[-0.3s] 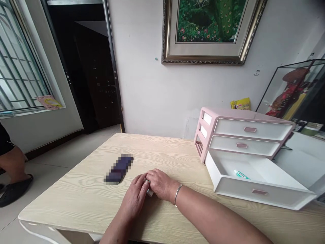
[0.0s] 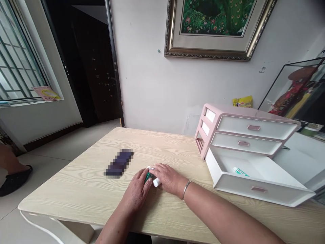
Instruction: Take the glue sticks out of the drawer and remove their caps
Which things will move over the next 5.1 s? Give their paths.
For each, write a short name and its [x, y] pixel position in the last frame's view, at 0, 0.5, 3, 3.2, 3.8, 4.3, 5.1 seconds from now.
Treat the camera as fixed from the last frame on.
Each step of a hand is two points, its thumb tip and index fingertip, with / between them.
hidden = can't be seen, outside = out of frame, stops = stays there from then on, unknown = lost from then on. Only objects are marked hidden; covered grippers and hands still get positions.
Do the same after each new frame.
green and white glue stick: hidden hidden hidden [175, 187] [156, 185] stops
green and white glue stick: hidden hidden hidden hidden [170, 186] [164, 182] [165, 183]
left hand: [151, 179]/[151, 170] [150, 181]/[153, 173] [146, 176]/[146, 172] [146, 176]/[146, 173] [147, 176]/[148, 173] [148, 176]/[148, 174] [147, 180]/[146, 175]
right hand: [156, 184]/[148, 172] [161, 179]/[153, 181] [213, 160]/[206, 156] [180, 181]/[178, 184] [166, 198]/[159, 182] [169, 189]/[167, 172] [236, 178]/[233, 169]

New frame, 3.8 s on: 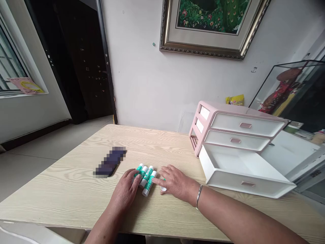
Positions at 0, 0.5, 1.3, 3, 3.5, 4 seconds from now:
green and white glue stick: [164, 184] [157, 181] stops
right hand: [159, 196]/[152, 180] [162, 187]/[161, 170] [227, 173]/[224, 165] unknown

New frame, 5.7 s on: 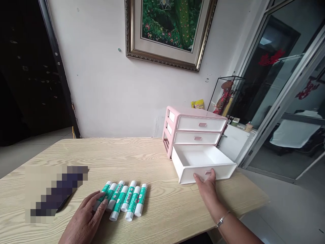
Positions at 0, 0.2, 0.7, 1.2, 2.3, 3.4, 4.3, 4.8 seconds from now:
white bottom drawer with pink handle: [203, 165] [199, 159] [194, 153] stops
green and white glue stick: [104, 192] [104, 192] [104, 192] [104, 192] [100, 184] [129, 182] [104, 172] [98, 184]
left hand: [106, 200]/[106, 194] [105, 200]/[106, 194] [106, 201]/[106, 193] [88, 198]/[93, 192] [102, 187]/[98, 188] [142, 187]/[142, 179] [105, 173]/[103, 178] [97, 185]/[92, 184]
right hand: [195, 171]/[210, 168] [190, 162]/[204, 159] [184, 153]/[196, 149] [180, 162]/[186, 155] [146, 171]/[144, 168] [142, 176]/[140, 175] [164, 158]/[161, 160] [158, 165]/[158, 168]

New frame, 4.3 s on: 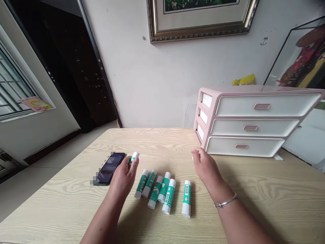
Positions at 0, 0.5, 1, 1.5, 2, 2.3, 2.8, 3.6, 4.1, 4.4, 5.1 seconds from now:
green and white glue stick: [133, 161] [130, 172] [144, 175] stops
green and white glue stick: [142, 184] [142, 184] [144, 179] [148, 173] [176, 183] [190, 195] [138, 168] [144, 176] [156, 181] stops
green and white glue stick: [149, 183] [149, 183] [149, 183] [149, 183] [149, 183] [149, 183] [149, 183] [149, 183] [151, 179] [152, 170] [168, 174]
white glue stick cap: hidden [192, 163] [187, 168] [190, 172] stops
left hand: [137, 160]/[135, 164] [132, 170]/[128, 168] [146, 176]/[141, 180] [151, 174]/[149, 171] [178, 184]/[176, 184] [179, 184]/[177, 200] [136, 168]/[132, 166] [141, 172]/[138, 168] [152, 180]/[151, 176] [152, 171]/[147, 162] [172, 178]/[164, 166]
right hand: [196, 151]/[193, 154] [190, 158]/[190, 162] [186, 170]/[185, 165] [183, 157]/[181, 161] [176, 169]/[171, 172] [185, 168]/[179, 170] [193, 154]/[187, 155] [192, 161]/[191, 159] [189, 161]/[188, 162] [184, 158]/[182, 162] [176, 161]/[174, 171]

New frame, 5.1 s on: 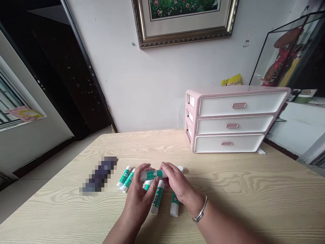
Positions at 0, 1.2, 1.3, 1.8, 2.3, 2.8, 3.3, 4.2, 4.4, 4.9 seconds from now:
green and white glue stick: [153, 175] [118, 174] [112, 171] [117, 176] [118, 182] stops
green and white glue stick: [147, 185] [147, 185] [147, 185] [147, 185] [147, 185] [143, 191] [157, 179] [143, 187] [141, 182] [139, 181]
left hand: [158, 178]/[151, 168] [123, 173]/[122, 177] [116, 171]/[114, 172] [117, 176]/[115, 174] [139, 188]/[139, 182] [147, 193]/[146, 192] [155, 184]/[157, 177] [146, 187]/[144, 185] [142, 183]/[141, 181] [140, 182]/[137, 179]
right hand: [162, 162]/[161, 171] [185, 152]/[180, 153] [181, 154]/[177, 155] [184, 156]/[184, 155] [182, 161]/[181, 162] [175, 156]/[173, 159] [163, 163]/[160, 170] [189, 148]/[186, 148] [189, 149]/[186, 148] [188, 159]/[185, 156]

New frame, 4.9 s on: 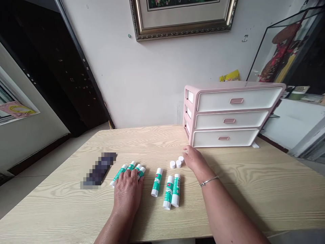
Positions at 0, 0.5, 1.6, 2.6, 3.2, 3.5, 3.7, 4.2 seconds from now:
green and white glue stick: [157, 182] [156, 178] [165, 179] [145, 179] [140, 181] stops
green and white glue stick: [169, 192] [169, 192] [169, 192] [169, 192] [169, 190] [169, 185] [166, 176] [164, 171]
left hand: [140, 176]/[137, 173] [159, 179]/[154, 181] [166, 178]/[168, 190] [144, 181]/[143, 177] [170, 195]/[166, 195] [166, 189]/[164, 191] [161, 181]/[161, 183] [164, 175]/[165, 171]
right hand: [186, 153]/[184, 150] [181, 148]/[179, 152] [178, 151]/[173, 152] [180, 152]/[179, 153] [178, 147]/[177, 149] [175, 150]/[173, 151] [171, 152]/[171, 155] [165, 159]/[164, 162]

